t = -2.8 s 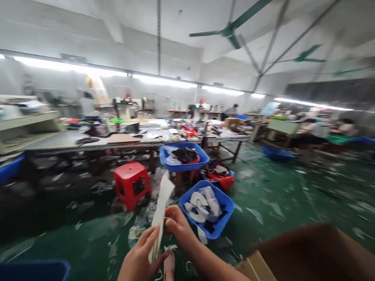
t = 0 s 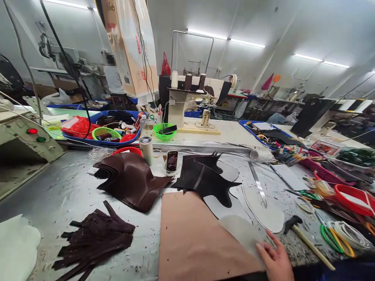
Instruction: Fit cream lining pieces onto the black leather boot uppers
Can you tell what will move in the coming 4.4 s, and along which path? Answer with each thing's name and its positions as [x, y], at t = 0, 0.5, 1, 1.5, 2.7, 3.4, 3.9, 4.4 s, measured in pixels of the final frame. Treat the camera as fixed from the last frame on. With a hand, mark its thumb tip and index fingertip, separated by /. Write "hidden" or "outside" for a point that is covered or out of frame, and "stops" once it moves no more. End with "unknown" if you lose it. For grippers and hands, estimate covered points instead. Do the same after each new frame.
cream lining piece: [243, 233] [244, 211] [264, 251] [237, 246] [238, 245] [240, 249] stops
black leather boot upper: [208, 183] [208, 183] [215, 207] [224, 210] stops
right hand: [255, 242]/[258, 234] [258, 214]/[252, 209] [271, 246]/[259, 242] [244, 238]/[239, 233] [242, 244]/[235, 231] [258, 269]/[258, 275] [249, 267]/[239, 251] unknown

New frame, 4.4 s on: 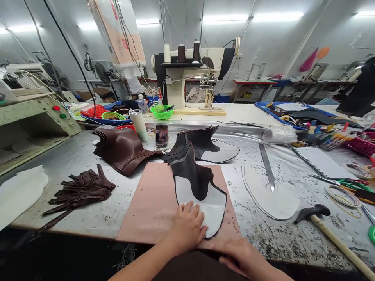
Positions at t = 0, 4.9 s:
large stack of cream lining pieces: [21, 191] [60, 241]

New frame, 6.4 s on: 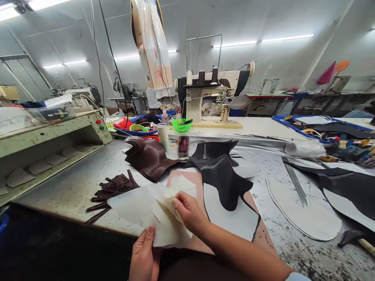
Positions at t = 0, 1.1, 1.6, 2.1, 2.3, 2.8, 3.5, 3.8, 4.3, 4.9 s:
large stack of cream lining pieces: [146, 212] hidden hidden [57, 211] [51, 219] stops
small stack of cream lining pieces: hidden [228, 176] [244, 187] [205, 190] [175, 195] [178, 203] [175, 206] [177, 204] stops
right hand: [173, 201]/[175, 208] [262, 162]/[261, 160] [285, 176]/[283, 170] [228, 176]/[226, 181] [171, 197]/[166, 201] [176, 218]/[169, 218] [165, 229]/[159, 234] [167, 224]/[166, 226] [173, 215]/[172, 222] [174, 215]/[167, 207]

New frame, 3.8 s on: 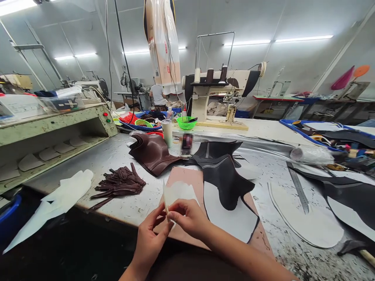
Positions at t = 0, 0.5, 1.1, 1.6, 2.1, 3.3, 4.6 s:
small stack of cream lining pieces: [177, 197] [180, 198] [179, 196] [177, 197] [169, 195] [163, 195] [177, 180]
cream lining piece: hidden hidden hidden hidden hidden [196, 222] [233, 221]
cream lining piece: hidden hidden hidden hidden hidden [167, 233] [177, 205]
left hand: [172, 222]/[166, 204] [172, 218]/[172, 203] [159, 203]/[158, 200] [165, 211]/[163, 211] [152, 206]/[149, 210] [157, 194]/[153, 189] [221, 203]/[218, 210]
right hand: [167, 215]/[165, 216] [173, 207]/[172, 213] [174, 207]/[168, 199] [166, 218]/[162, 206] [173, 212]/[169, 202] [216, 230]/[213, 234] unknown

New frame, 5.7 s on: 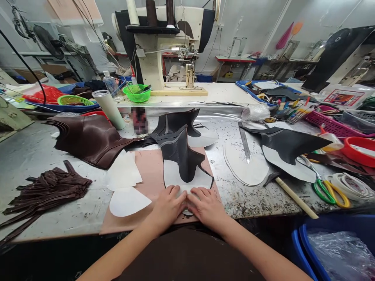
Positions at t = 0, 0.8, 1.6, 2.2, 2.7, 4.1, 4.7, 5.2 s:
cream lining piece: [186, 198] [260, 164] hidden hidden hidden hidden hidden hidden
cream lining piece: hidden hidden hidden hidden hidden outside [181, 179] [191, 186]
cream lining piece: [129, 203] [129, 203] [129, 203] [125, 208] [140, 207] [133, 220] [150, 207] [150, 207]
black leather boot upper: [185, 158] [276, 113] [274, 145] stops
black leather boot upper: [179, 123] [179, 123] [177, 131] [180, 151] stops
right hand: [192, 205]/[187, 194] [267, 136]/[266, 127] [201, 135]/[195, 137] [142, 219]/[135, 208] [146, 217]/[144, 219] [137, 243]/[136, 214] [193, 173]/[198, 175] [203, 181]/[204, 184]

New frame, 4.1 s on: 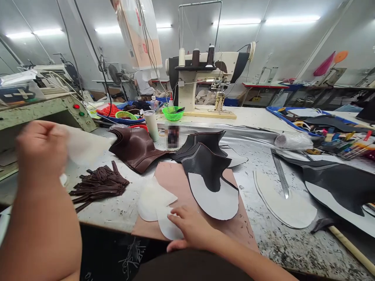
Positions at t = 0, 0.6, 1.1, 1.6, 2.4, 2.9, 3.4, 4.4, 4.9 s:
small stack of cream lining pieces: [154, 199] [154, 199] [154, 199] [154, 199] [154, 199] [154, 199] [154, 199] [154, 206] [149, 193]
cream lining piece: [85, 146] [214, 196] [220, 206] [221, 207] [221, 206] hidden hidden hidden hidden
cream lining piece: [170, 224] [195, 213] [195, 213] [195, 213] [195, 213] [195, 213] [193, 224] [196, 221] [230, 196]
black leather boot upper: [209, 167] [209, 167] [209, 167] [209, 167] [204, 161] [263, 168] [342, 178] stops
left hand: [74, 134]/[74, 135] [193, 182]/[201, 185] [210, 197]/[208, 194] [210, 201]/[206, 199] [215, 209]/[220, 202] unknown
right hand: [168, 250]/[168, 220] [227, 193]/[231, 196] [234, 204]/[235, 208] [234, 201]/[239, 205] [212, 174]/[208, 171] unknown

